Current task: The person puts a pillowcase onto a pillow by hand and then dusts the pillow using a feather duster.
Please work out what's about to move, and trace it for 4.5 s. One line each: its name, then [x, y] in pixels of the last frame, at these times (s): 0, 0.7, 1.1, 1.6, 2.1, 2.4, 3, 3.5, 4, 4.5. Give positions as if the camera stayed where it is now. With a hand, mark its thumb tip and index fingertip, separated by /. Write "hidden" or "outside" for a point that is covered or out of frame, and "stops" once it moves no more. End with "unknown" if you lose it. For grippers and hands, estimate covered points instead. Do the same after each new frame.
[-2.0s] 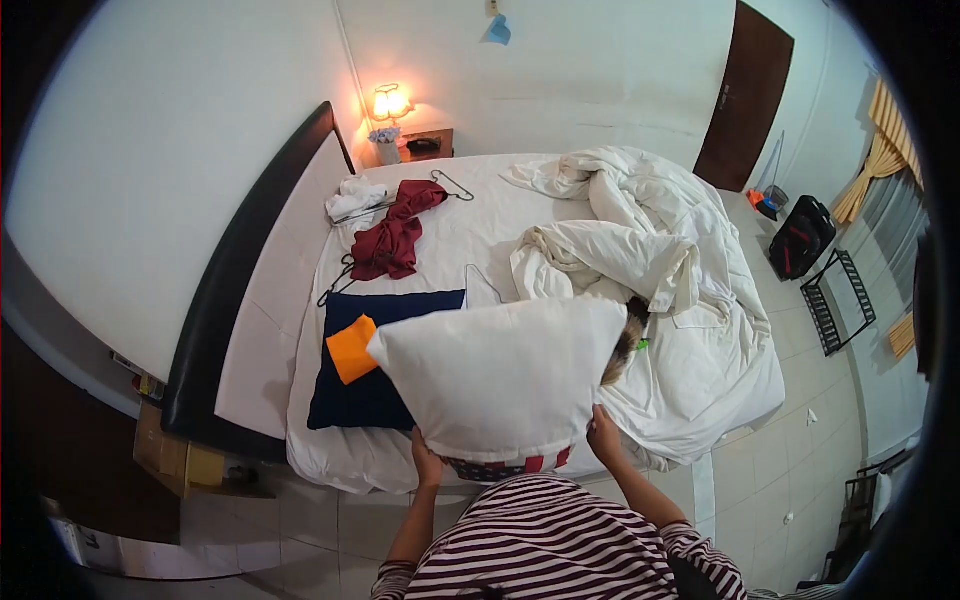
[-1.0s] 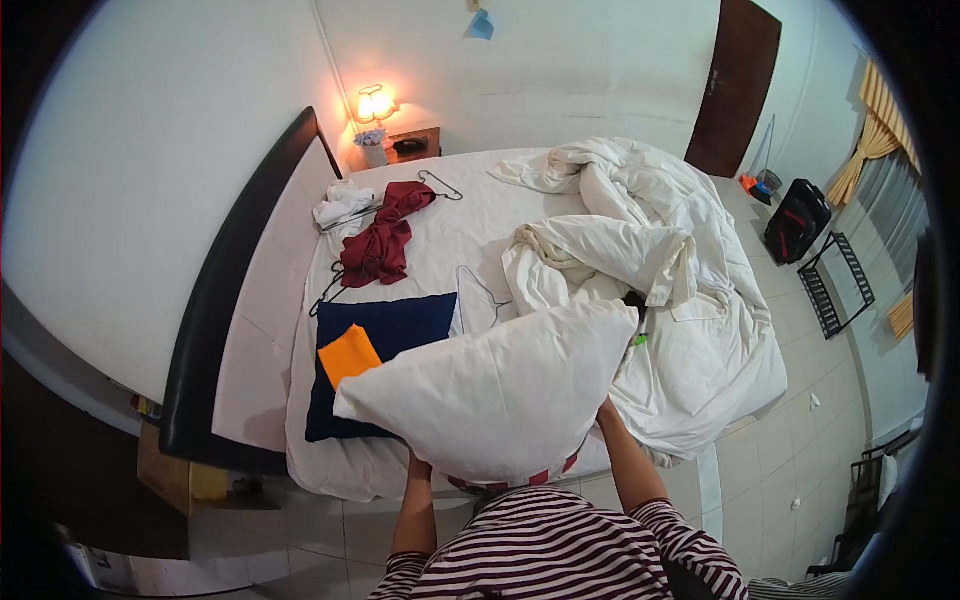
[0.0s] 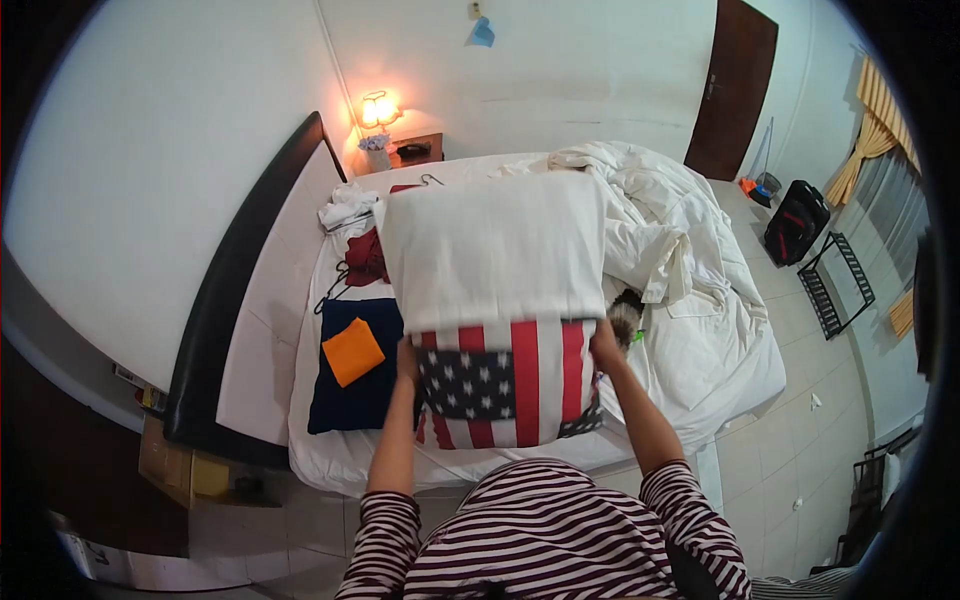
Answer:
American flag pillow: [502, 375] [525, 353] [519, 353] [502, 341] [499, 339] [508, 317] [541, 341] [545, 372] [546, 385] [454, 401]
white pillowcase: [495, 252] [520, 448] [521, 438] [520, 432] [521, 430] [526, 428] [540, 443] [542, 461] [545, 468] [547, 438]
left hand: [416, 333]/[428, 328] [440, 383]/[445, 374] [436, 390]/[442, 404] [444, 421]/[429, 400] [437, 390]/[434, 389] [424, 358]/[423, 359] [416, 374]/[395, 358] [397, 368]/[385, 360] [349, 364]/[354, 360] [316, 368]/[324, 360]
right hand: [586, 327]/[584, 314] [618, 370]/[621, 361] [610, 381]/[612, 390] [600, 397]/[613, 388] [599, 370]/[599, 375] [618, 344]/[615, 357] [658, 361]/[661, 349] [672, 353]/[676, 341] [720, 338]/[709, 346] [742, 347]/[732, 349]

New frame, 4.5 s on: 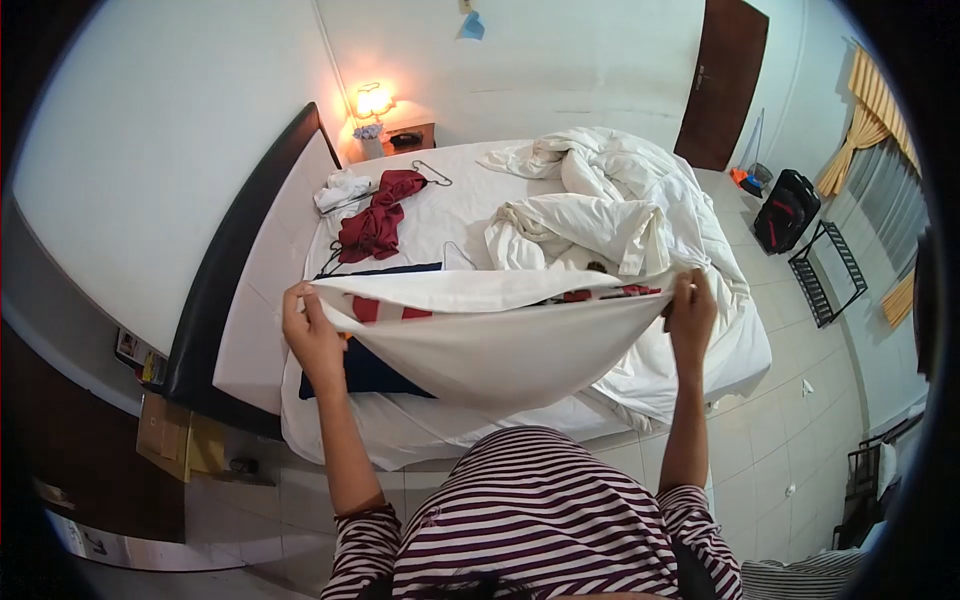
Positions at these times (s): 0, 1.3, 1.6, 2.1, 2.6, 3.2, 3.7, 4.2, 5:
American flag pillow: [413, 310] [419, 272] hidden hidden hidden hidden hidden hidden hidden
white pillowcase: [495, 348] [488, 328] [494, 328] [492, 340] [506, 344] [513, 353] [518, 311] [514, 280] [507, 303]
feather duster: [564, 268] [564, 268] [564, 268] [564, 268] [564, 268] [564, 268] [564, 268] [649, 263] [549, 227]
left hand: [302, 289]/[309, 285] [267, 274]/[266, 276] [269, 289]/[272, 292] [310, 303]/[315, 310] [405, 286]/[392, 258] [511, 308]/[491, 297] [474, 276]/[445, 267] [471, 240]/[454, 243] [485, 208]/[468, 204]
right hand: [690, 280]/[681, 284] [725, 245]/[723, 239] [735, 255]/[729, 252] [688, 256]/[683, 263] [644, 262]/[654, 237] [596, 311]/[606, 295] [593, 334]/[602, 339] [568, 366]/[569, 376] [601, 343]/[609, 327]

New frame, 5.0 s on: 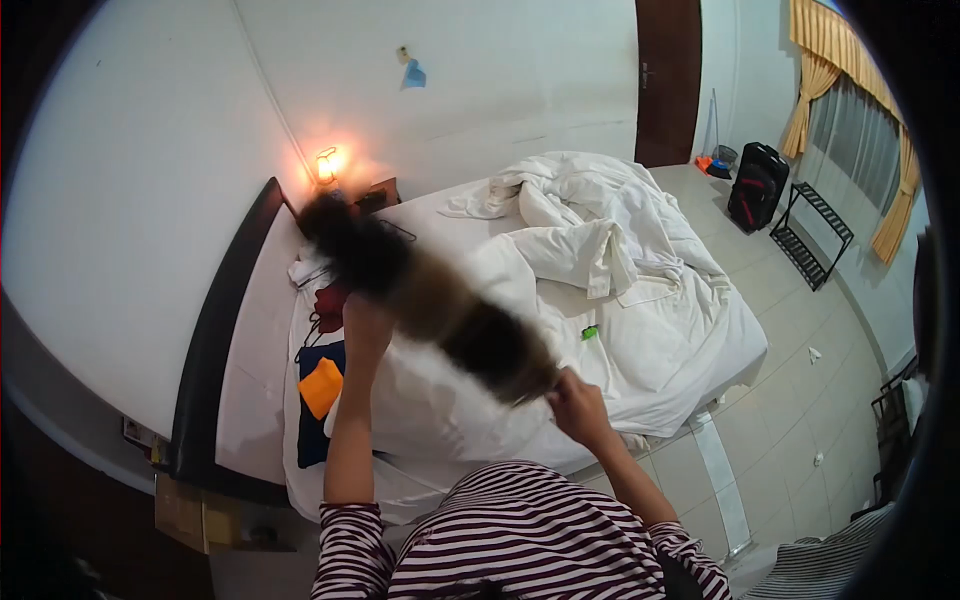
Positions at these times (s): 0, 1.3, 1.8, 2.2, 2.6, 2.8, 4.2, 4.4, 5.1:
white pillowcase: [442, 367] [386, 387] [378, 410] [385, 401] [385, 344] [397, 383] [376, 447] [377, 444] [376, 408]
feather duster: [435, 304] [517, 398] [451, 384] [477, 381] [474, 294] [398, 341] [414, 364] [395, 321] [369, 325]
left hand: [403, 282]/[391, 279] [285, 351]/[278, 355] [308, 412]/[295, 424] [312, 360]/[318, 372] [304, 264]/[320, 270] [321, 317]/[332, 322] [322, 493]/[314, 506] [324, 488]/[314, 501] [337, 402]/[338, 399]
right hand: [547, 389]/[553, 370] [532, 429]/[541, 442] [498, 431]/[508, 436] [536, 417]/[539, 433] [517, 382]/[514, 370] [475, 410]/[477, 393] [482, 398]/[487, 397] [471, 359]/[478, 359] [466, 394]/[469, 387]

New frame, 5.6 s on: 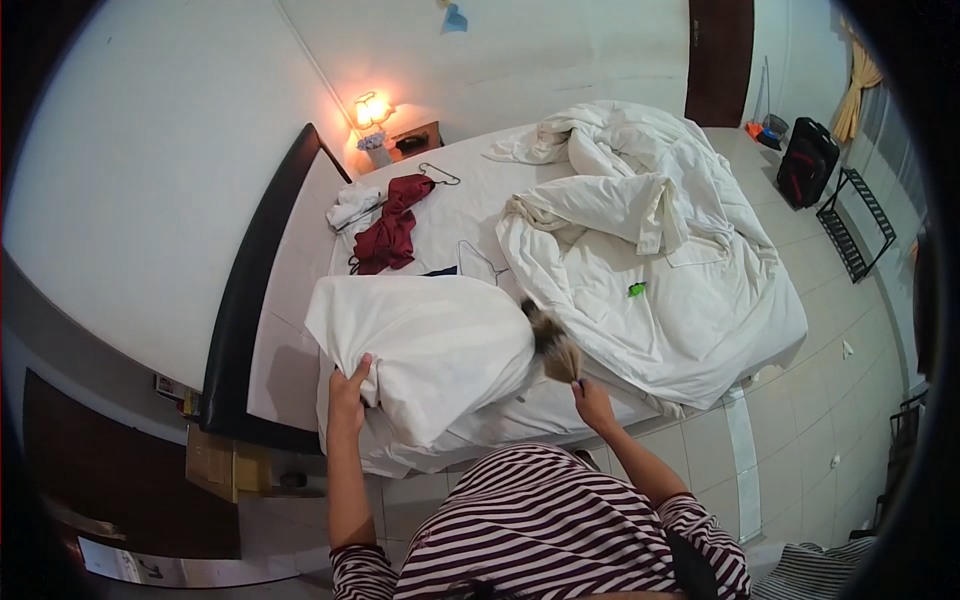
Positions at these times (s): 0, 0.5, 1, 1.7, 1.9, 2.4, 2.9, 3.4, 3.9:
white pillowcase: [423, 348] [415, 364] [423, 337] [425, 316] [430, 330] [439, 325] [431, 318] [441, 303] [428, 277]
feather duster: [552, 342] [534, 342] [375, 364] [496, 313] [572, 345] [552, 357] [459, 312] [555, 312] [518, 300]
left hand: [368, 357]/[365, 350] [361, 389]/[353, 378] [351, 352]/[347, 333] [318, 254]/[299, 254] [310, 264]/[293, 268] [317, 263]/[299, 268] [335, 238]/[318, 238] [346, 216]/[336, 206] [418, 165]/[408, 150]
right hand: [573, 383]/[579, 386] [557, 395]/[560, 392] [503, 400]/[499, 380] [539, 399]/[542, 386] [579, 400]/[581, 397] [566, 419]/[572, 413] [507, 396]/[514, 381] [563, 394]/[577, 392] [502, 387]/[509, 363]

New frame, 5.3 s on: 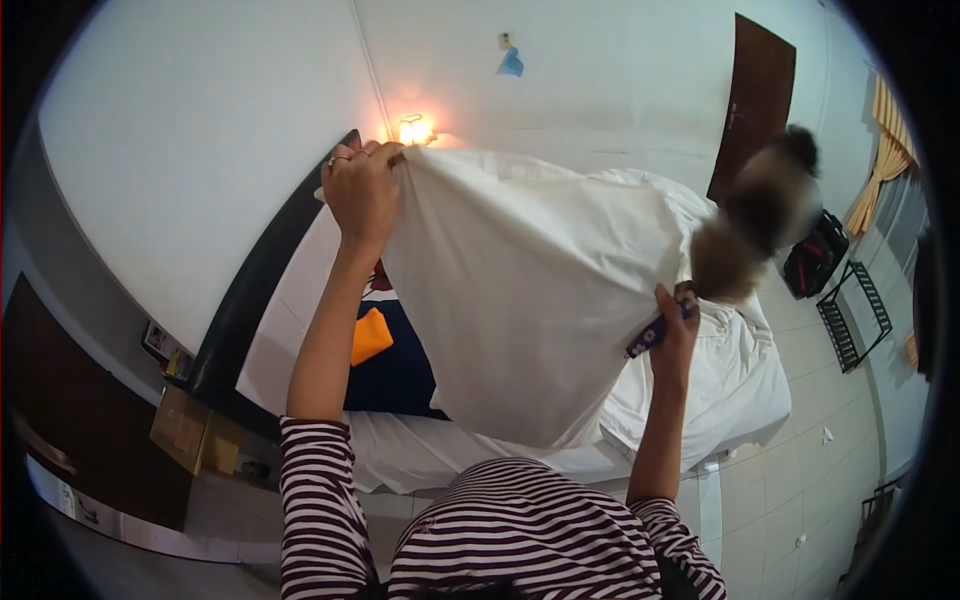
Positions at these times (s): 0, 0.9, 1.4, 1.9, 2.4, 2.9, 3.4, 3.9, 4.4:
white pillowcase: [525, 285] [448, 370] [422, 402] [430, 395] [414, 314] [437, 343] [455, 346] [477, 332] [416, 352]
feather duster: [746, 228] [496, 247] [524, 278] [535, 381] [563, 293] [464, 331] [485, 300] [544, 262] [519, 354]
left hand: [385, 162]/[395, 149] [428, 345]/[410, 344] [370, 401]/[352, 391] [359, 380]/[344, 362] [321, 314]/[306, 297] [389, 361]/[362, 327] [450, 418]/[488, 378] [445, 403]/[475, 358] [331, 402]/[329, 362]
right hand: [662, 291]/[677, 296] [491, 419]/[493, 413] [516, 368]/[516, 359] [532, 437]/[534, 434] [554, 363]/[560, 357] [542, 378]/[550, 373] [571, 342]/[578, 333] [592, 330]/[601, 325] [548, 407]/[550, 400]

